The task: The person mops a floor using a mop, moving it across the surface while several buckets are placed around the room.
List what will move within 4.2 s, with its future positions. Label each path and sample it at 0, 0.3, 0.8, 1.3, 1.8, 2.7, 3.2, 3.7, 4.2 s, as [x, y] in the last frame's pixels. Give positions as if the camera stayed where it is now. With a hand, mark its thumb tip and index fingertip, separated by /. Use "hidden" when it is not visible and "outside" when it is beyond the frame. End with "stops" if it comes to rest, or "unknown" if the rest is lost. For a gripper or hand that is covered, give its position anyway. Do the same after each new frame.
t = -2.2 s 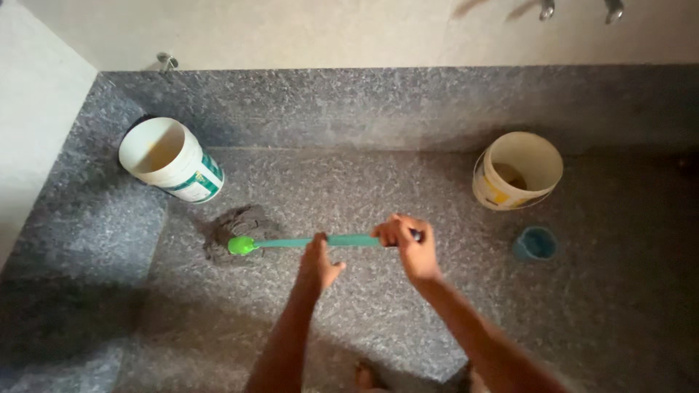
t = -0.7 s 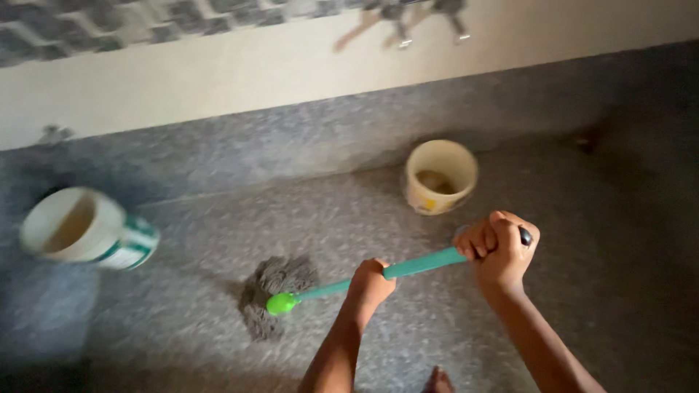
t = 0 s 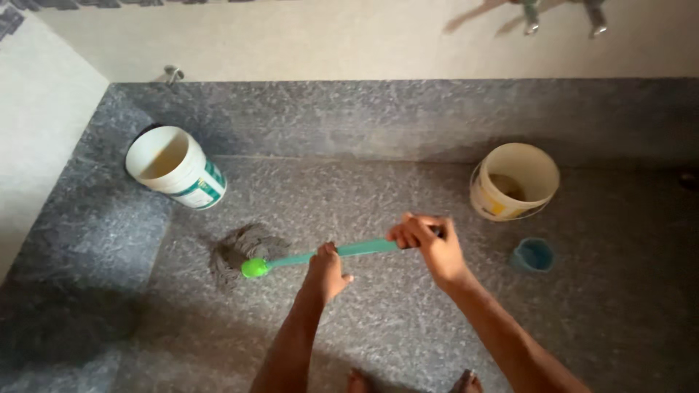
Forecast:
string mop with teal handle: [308, 258] [424, 264] [584, 290] [476, 273] [327, 267] [577, 297] [502, 287] [321, 263] [371, 273]
left hand: [352, 276]/[332, 244] [457, 288]/[443, 250] [637, 293]/[610, 283] [518, 265]/[511, 267] [370, 272]/[363, 260] [626, 291]/[608, 293] [551, 283]/[535, 286] [365, 267]/[357, 262] [411, 271]/[401, 266]
right hand: [408, 218]/[418, 246] [604, 224]/[615, 258] outside outside [452, 226]/[450, 250] outside outside [432, 242]/[433, 264] [515, 251]/[520, 280]

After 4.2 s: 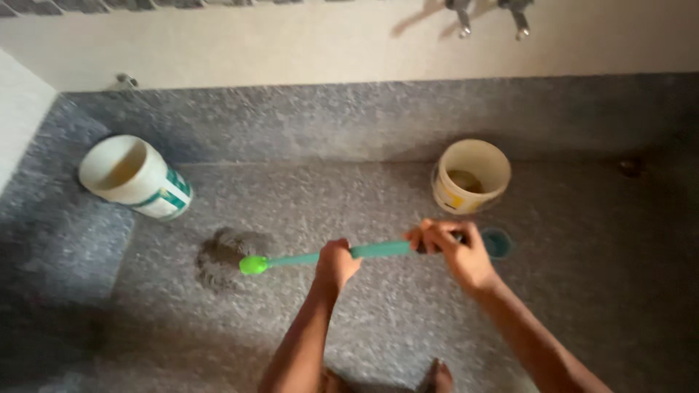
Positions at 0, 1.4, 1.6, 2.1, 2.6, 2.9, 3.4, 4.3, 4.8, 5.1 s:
string mop with teal handle: [312, 258] [251, 254] [244, 253] [402, 263] [368, 266] [278, 253] [263, 258] [383, 264] [243, 254] [229, 258]
left hand: [360, 256]/[350, 253] [297, 256]/[291, 258] [290, 255]/[286, 256] [452, 250]/[446, 252] [417, 259]/[414, 262] [331, 254]/[325, 256] [315, 256]/[306, 249] [438, 251]/[433, 258] [304, 250]/[296, 250] [294, 264]/[278, 250]
right hand: [432, 223]/[437, 250] [323, 256]/[313, 250] [314, 254]/[303, 249] [528, 254]/[517, 247] [478, 263]/[469, 254] [357, 251]/[350, 242] [343, 258]/[334, 253] [490, 253]/[484, 247] [311, 252]/[307, 241] [300, 265]/[298, 255]

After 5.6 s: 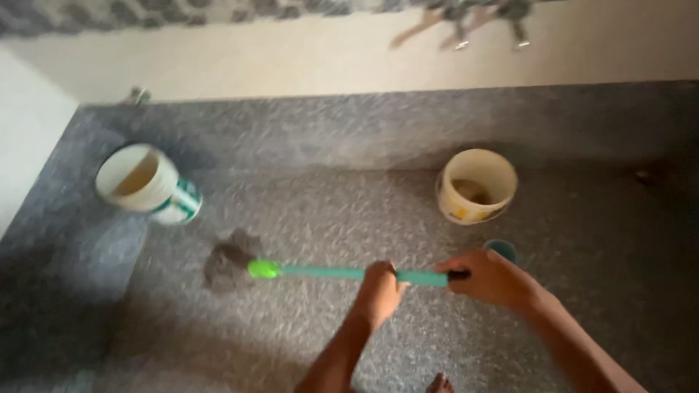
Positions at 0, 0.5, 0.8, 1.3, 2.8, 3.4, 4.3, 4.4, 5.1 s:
string mop with teal handle: [339, 273] [436, 292] [381, 282] [240, 280] [345, 275] [221, 264] [437, 292] [422, 286] [218, 276]
left hand: [406, 281]/[394, 279] [510, 291]/[500, 291] [450, 273]/[444, 278] [304, 290]/[301, 284] [410, 277]/[404, 275] [290, 291]/[268, 257] [528, 292]/[530, 285] [509, 284]/[508, 279] [294, 278]/[282, 259]
right hand: [452, 289]/[436, 275] [588, 306]/[571, 288] [510, 285]/[495, 269] [315, 297]/[311, 281] [463, 282]/[450, 266] [301, 264]/[295, 255] [603, 295]/[584, 279] [580, 286]/[566, 271] [299, 274]/[294, 259]

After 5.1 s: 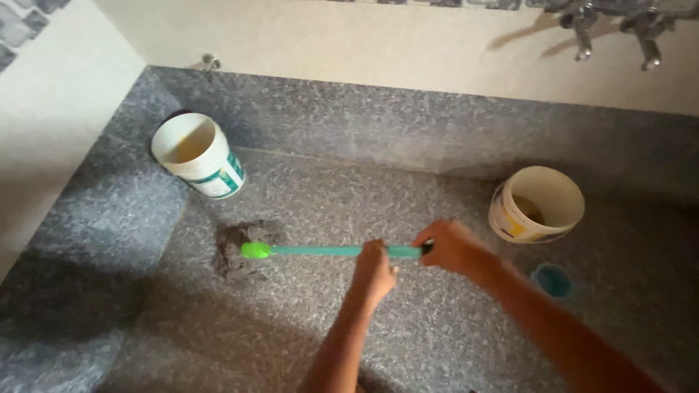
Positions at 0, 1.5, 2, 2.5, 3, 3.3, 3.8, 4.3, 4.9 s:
string mop with teal handle: [325, 251] [475, 284] [296, 250] [361, 271] [547, 305] [526, 295] [364, 255] [308, 256] [498, 299]
left hand: [397, 265]/[386, 244] [585, 294]/[576, 295] [376, 272]/[349, 245] [452, 303]/[433, 258] [683, 329]/[667, 313] [638, 305]/[643, 294] [440, 259]/[439, 252] [374, 276]/[368, 253] [617, 326]/[606, 294]
right hand: [423, 263]/[415, 246] [658, 309]/[639, 294] [379, 262]/[373, 253] [484, 290]/[473, 270] outside outside [477, 263]/[459, 245] [400, 272]/[391, 255] [685, 324]/[654, 300]

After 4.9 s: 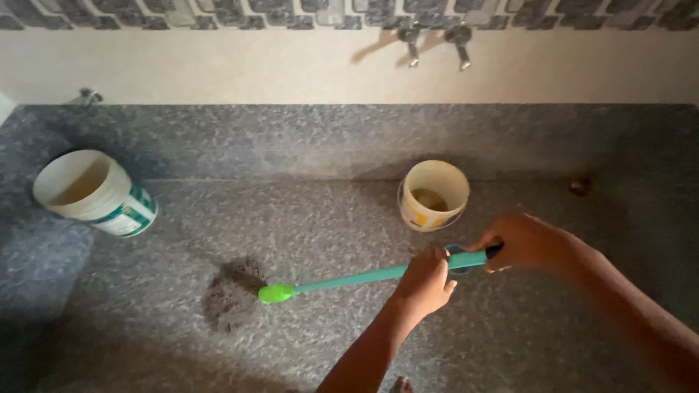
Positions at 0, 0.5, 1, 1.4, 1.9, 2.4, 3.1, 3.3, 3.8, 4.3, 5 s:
string mop with teal handle: [356, 278] [308, 271] [164, 272] [194, 274] [372, 284] [320, 272] [152, 292] [174, 291] [334, 285] [358, 276] [161, 277]
left hand: [456, 284]/[446, 258] [387, 263]/[385, 258] [250, 283]/[229, 253] [282, 284]/[269, 251] [479, 298]/[476, 264] [412, 266]/[410, 248] [236, 308]/[233, 285] [260, 298]/[255, 274] [441, 294]/[435, 259] [453, 282]/[451, 261] [246, 300]/[234, 265]
right hand: [487, 271]/[468, 255] [420, 261]/[408, 247] [254, 269]/[246, 255] [296, 265]/[287, 248] [516, 283]/[504, 270] [444, 258]/[434, 242] [243, 300]/[237, 289] [273, 294]/[263, 281] [477, 279]/[455, 261] [503, 270]/[488, 257] [253, 281]/[250, 266]

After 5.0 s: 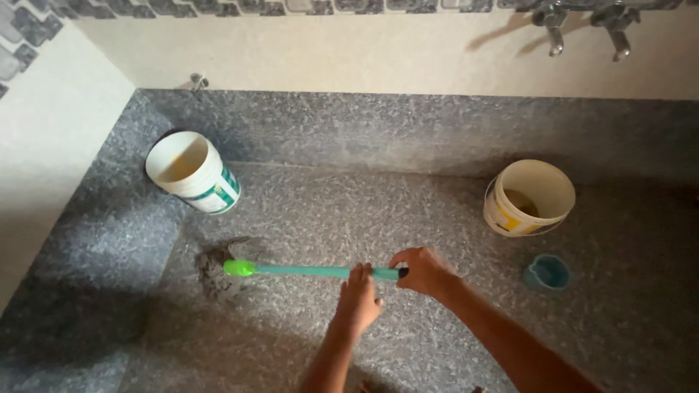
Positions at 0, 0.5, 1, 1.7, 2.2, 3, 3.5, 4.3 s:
string mop with teal handle: [306, 271] [377, 279] [544, 313] [335, 282] [316, 274] [559, 302] [382, 286] [372, 277]
left hand: [380, 301]/[366, 264] [474, 318]/[456, 267] [662, 344]/[658, 322] [404, 308]/[395, 289] [384, 313]/[376, 274] [669, 311]/[667, 302] [458, 299]/[460, 290] [429, 305]/[413, 263]
right hand: [403, 285]/[397, 269] [515, 296]/[498, 272] outside [440, 299]/[429, 288] [419, 296]/[400, 279] outside [511, 303]/[502, 288] [501, 289]/[490, 271]

